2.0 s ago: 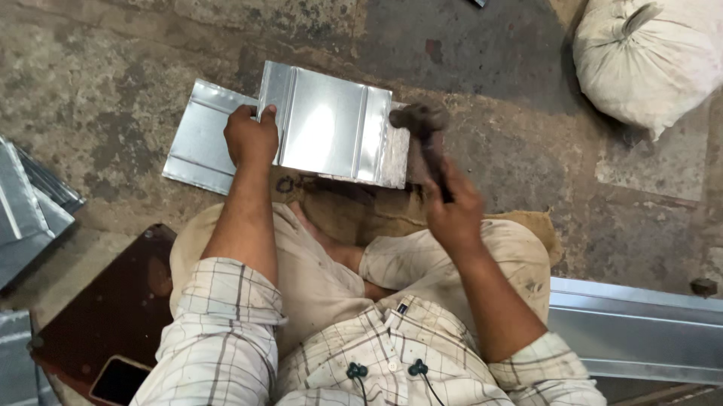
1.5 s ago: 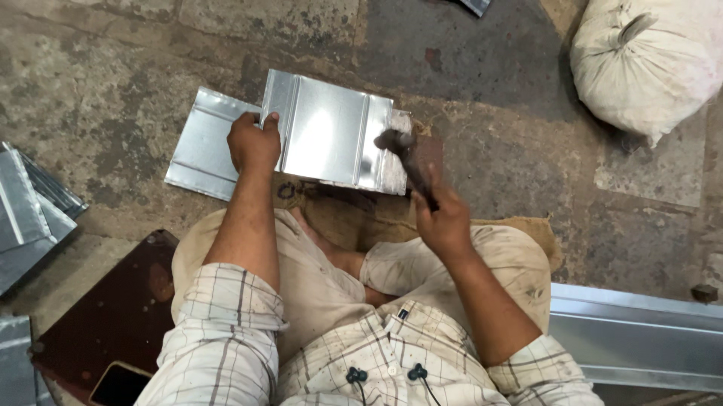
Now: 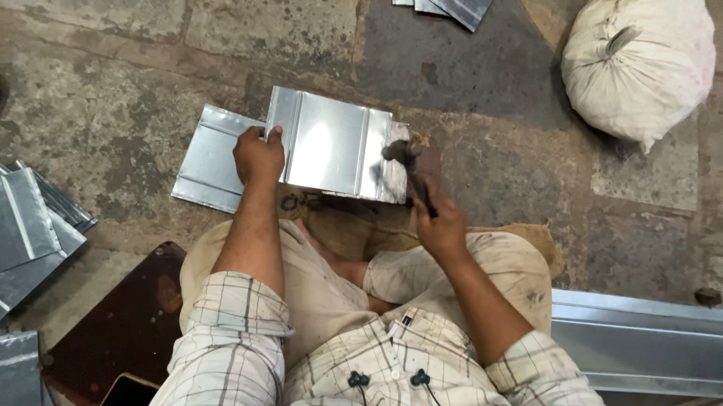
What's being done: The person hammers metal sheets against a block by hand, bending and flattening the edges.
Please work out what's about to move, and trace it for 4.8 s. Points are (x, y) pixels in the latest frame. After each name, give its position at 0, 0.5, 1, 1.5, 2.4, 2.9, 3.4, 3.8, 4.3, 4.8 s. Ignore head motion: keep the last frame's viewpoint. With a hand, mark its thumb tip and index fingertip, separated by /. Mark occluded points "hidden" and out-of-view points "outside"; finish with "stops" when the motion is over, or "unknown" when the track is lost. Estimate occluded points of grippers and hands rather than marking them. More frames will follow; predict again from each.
dark ball-peen hammer: (412, 175) (416, 166) (411, 164) (413, 159) (401, 160) (404, 158) (408, 152) (411, 144) (415, 134) (410, 151)
right hand: (416, 198)/(425, 177) (418, 190)/(426, 171) (416, 189)/(424, 164) (417, 183)/(425, 162) (411, 175)/(415, 153) (410, 179)/(415, 155) (412, 172)/(418, 147) (418, 165)/(424, 141) (419, 161)/(422, 143) (412, 173)/(418, 151)

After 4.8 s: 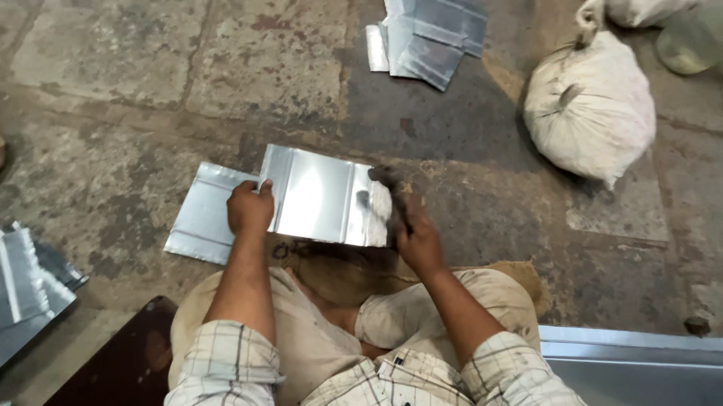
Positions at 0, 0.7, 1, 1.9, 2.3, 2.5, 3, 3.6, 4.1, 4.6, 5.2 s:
ribbed galvanized metal sheet: (317, 195) (320, 195) (324, 211) (328, 211) (325, 209) (321, 210) (318, 211) (314, 210) stops
dark ball-peen hammer: (396, 197) (398, 208) (434, 186) (505, 100) (392, 196) (438, 126) (394, 192) (375, 211) (612, 206) (546, 112) (496, 113)
left hand: (268, 180)/(254, 184) (279, 181)/(258, 192) (286, 188)/(265, 189) (288, 189)/(270, 179) (286, 187)/(271, 178) (283, 188)/(268, 178) (278, 188)/(261, 178) (274, 186)/(259, 176) (273, 185)/(257, 175) stops
right hand: (399, 217)/(404, 197) (405, 233)/(408, 213) (443, 216)/(453, 198) (485, 161)/(501, 139) (396, 214)/(403, 193) (441, 168)/(463, 137) (392, 213)/(399, 195) (387, 227)/(389, 208) (516, 211)/(555, 187) (508, 151)/(536, 124) (475, 165)/(496, 139)

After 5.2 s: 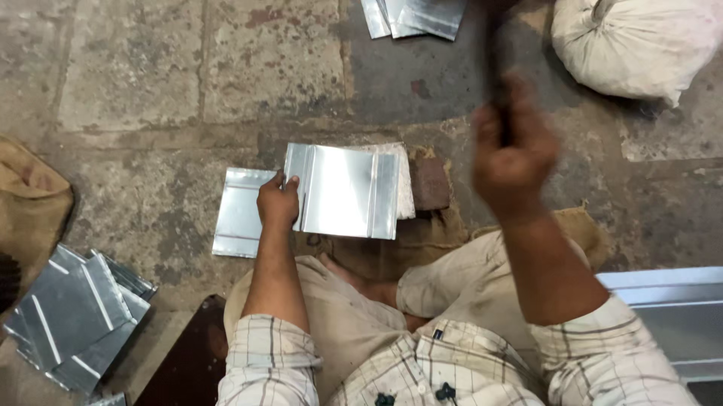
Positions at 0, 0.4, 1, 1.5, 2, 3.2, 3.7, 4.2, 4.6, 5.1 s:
ribbed galvanized metal sheet: (340, 192) (343, 191) (343, 189) (342, 184) (342, 183) (340, 180) (340, 178) stops
dark ball-peen hammer: (497, 56) (396, 191) (422, 184) (642, 129) (476, 72) (413, 165) (422, 186) (643, 130) (422, 138) (398, 199)
right hand: (484, 118)/(502, 85) (417, 208)/(416, 182) (419, 214)/(423, 179) (555, 156)/(603, 123) (479, 139)/(499, 103) (434, 195)/(434, 172) (430, 215)/(421, 181) (535, 175)/(565, 148) (441, 178)/(448, 152) (422, 225)/(418, 203)

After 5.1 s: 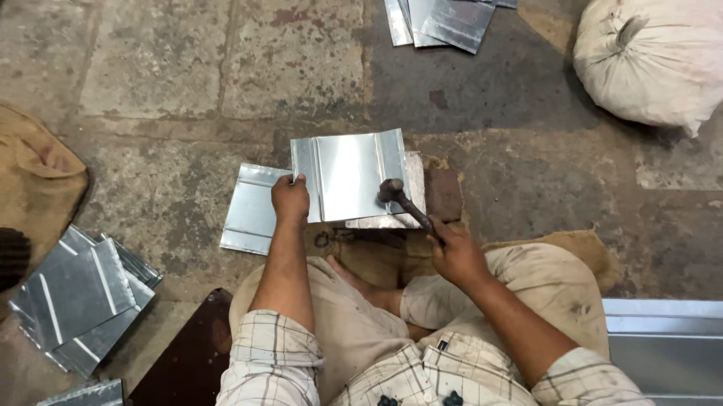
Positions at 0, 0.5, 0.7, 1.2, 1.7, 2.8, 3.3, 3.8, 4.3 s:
ribbed galvanized metal sheet: (350, 176) (351, 177) (349, 175) (354, 174) (355, 173) (341, 154) (352, 174) (343, 180) (364, 202)
dark ball-peen hammer: (408, 206) (581, 210) (410, 202) (493, 214) (562, 194) (442, 225) (450, 230) (461, 235) outside
left hand: (302, 173)/(301, 177) (302, 171)/(300, 175) (301, 170)/(298, 173) (307, 169)/(304, 174) (309, 169)/(305, 175) (308, 175)/(304, 173) (313, 176)/(308, 199) (308, 174)/(294, 185) (339, 189)/(311, 199)
right hand: (429, 234)/(427, 211) (493, 215)/(501, 212) (430, 233)/(430, 207) (461, 228)/(462, 212) (498, 226)/(506, 207) (432, 212)/(424, 215) (435, 216)/(432, 222) (450, 228)/(452, 232) (708, 165)/(703, 133)

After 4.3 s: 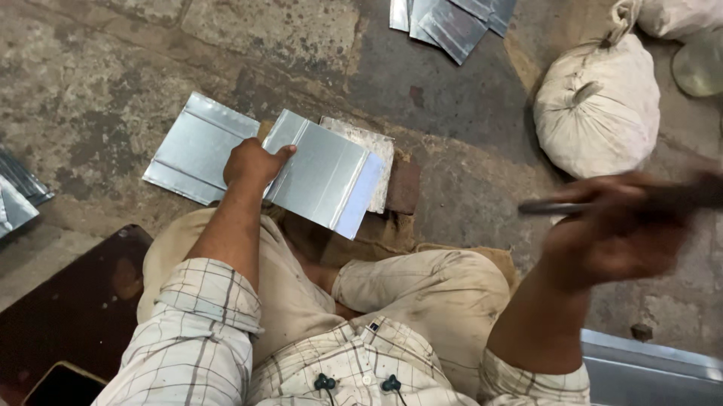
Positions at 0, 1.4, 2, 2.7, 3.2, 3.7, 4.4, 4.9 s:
dark ball-peen hammer: (655, 201) (612, 135) (588, 136) (597, 163) (543, 103) (415, 138) (471, 106) (394, 156)
left hand: (295, 150)/(261, 154) (289, 150)/(253, 151) (285, 148)/(251, 150) (287, 147)/(253, 151) (286, 146)/(255, 149) (286, 145)/(258, 149) (284, 142)/(257, 148) (282, 140)/(252, 148)
right hand: (641, 212)/(643, 185) (533, 156)/(568, 132) (534, 147)/(577, 123) (543, 165)/(564, 147) (507, 135)/(545, 113) (412, 174)/(416, 164) (456, 161)/(479, 137) (394, 188)/(403, 171)

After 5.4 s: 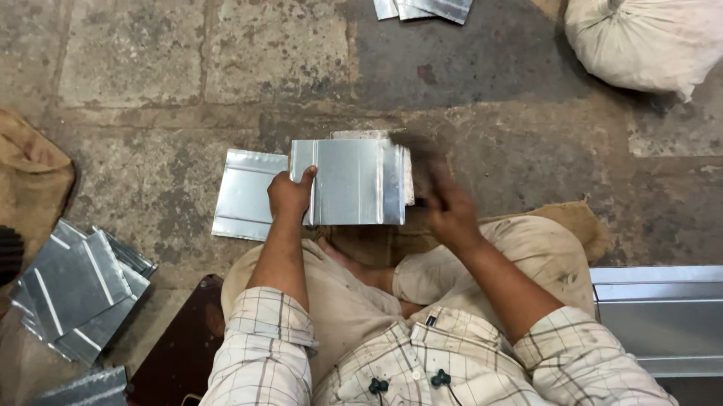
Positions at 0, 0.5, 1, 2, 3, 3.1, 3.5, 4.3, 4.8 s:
ribbed galvanized metal sheet: (347, 183) (350, 183) (349, 182) (351, 175) (348, 177) (350, 178) (349, 177) (358, 176) (358, 174)
dark ball-peen hammer: (425, 169) (635, 124) (589, 57) (406, 179) (593, 86) (627, 144) (455, 120) (526, 110) (453, 152)
right hand: (435, 184)/(437, 170) (531, 164)/(556, 135) (540, 141)/(562, 97) (426, 194)/(427, 174) (522, 163)/(545, 126) (517, 187)/(529, 163) (462, 173)/(481, 143) (501, 152)/(488, 148) (455, 164)/(455, 161)

